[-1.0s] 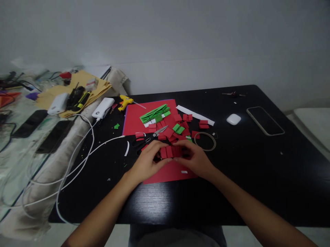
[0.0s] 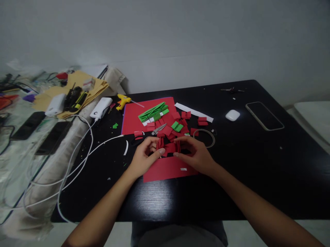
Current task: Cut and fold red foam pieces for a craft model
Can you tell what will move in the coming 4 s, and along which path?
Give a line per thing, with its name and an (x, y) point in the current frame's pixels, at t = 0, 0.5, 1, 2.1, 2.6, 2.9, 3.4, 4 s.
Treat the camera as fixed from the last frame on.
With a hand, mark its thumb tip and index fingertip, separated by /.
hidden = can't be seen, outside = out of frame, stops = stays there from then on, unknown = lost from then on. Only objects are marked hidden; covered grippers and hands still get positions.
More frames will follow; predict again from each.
left hand: (164, 149)/(162, 144) (166, 152)/(163, 145) (168, 154)/(164, 145) (168, 157)/(165, 145) (170, 159)/(169, 146) stops
right hand: (174, 154)/(174, 141) (175, 159)/(173, 150) (177, 159)/(173, 153) (181, 155)/(175, 151) (181, 154)/(176, 153) (180, 154)/(175, 153) (182, 155)/(176, 153) (180, 155)/(178, 155)

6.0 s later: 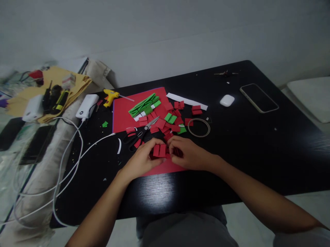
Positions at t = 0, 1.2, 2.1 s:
folded red foam piece: (162, 151) (163, 144) (162, 146)
left hand: (164, 160)/(164, 147) (163, 151)/(158, 139) (164, 152)/(159, 139)
right hand: (174, 156)/(173, 157) (176, 142)/(167, 141) (169, 154)/(167, 143)

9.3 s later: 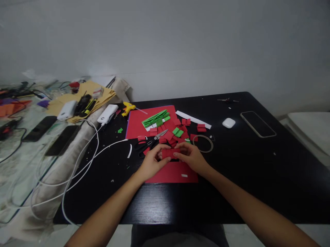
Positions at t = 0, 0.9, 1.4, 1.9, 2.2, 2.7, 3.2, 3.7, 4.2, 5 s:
left hand: (171, 158)/(170, 149) (175, 165)/(174, 151) (175, 165)/(175, 152) (175, 164)/(175, 152) (173, 162)/(174, 151) (172, 156)/(170, 150) (170, 155)/(169, 156) (171, 157)/(168, 160) (171, 156)/(170, 158) (156, 142)/(156, 141)
right hand: (173, 155)/(175, 149) (173, 160)/(175, 152) (172, 161)/(176, 154) (172, 159)/(176, 152) (172, 158)/(175, 156) (172, 157)/(175, 155) (172, 157)/(174, 154) (174, 154)/(177, 152) (173, 156)/(176, 154) (172, 178)/(166, 161)

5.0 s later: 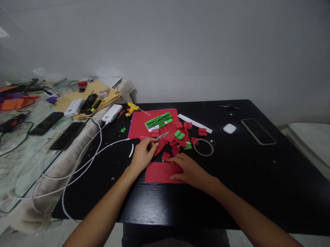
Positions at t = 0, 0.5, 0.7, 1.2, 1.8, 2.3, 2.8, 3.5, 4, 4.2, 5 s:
long red foam strip: (170, 173) (172, 174) (171, 167) (172, 159) (161, 148) (168, 169) (172, 179) (170, 180) (166, 176) stops
small white paper scrap: (184, 181) (184, 183) (181, 178) (179, 172) (169, 181) stops
left hand: (158, 143)/(158, 142) (155, 141)/(156, 143) (153, 139)/(154, 140) (161, 145)/(157, 139) (147, 136)/(141, 133) (163, 149)/(160, 143) (167, 150)/(167, 152) (168, 152)/(168, 159) (173, 155)/(172, 161) (175, 158)/(175, 161) (179, 162)/(178, 168)
right hand: (171, 179)/(167, 162) (172, 175)/(166, 165) (172, 169)/(167, 156) (173, 161)/(175, 144) (172, 165)/(172, 150) (173, 169)/(170, 167) (175, 154)/(178, 159) (175, 156)/(178, 157) (175, 155)/(178, 157) (176, 155)/(178, 157) (175, 157)/(178, 159)

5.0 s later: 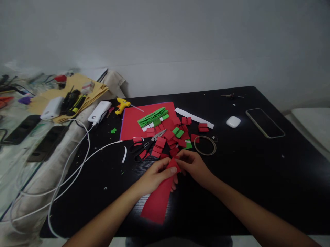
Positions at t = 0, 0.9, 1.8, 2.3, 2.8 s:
long red foam strip: (162, 190) (157, 188) (156, 191) stops
left hand: (178, 168)/(177, 172) (173, 160)/(173, 173) (173, 163)/(174, 174) (176, 169)/(171, 172) (176, 169)/(172, 174)
right hand: (173, 161)/(177, 162) (173, 164)/(175, 166) (173, 162)/(174, 165) (173, 159)/(178, 168) (174, 158)/(179, 170)

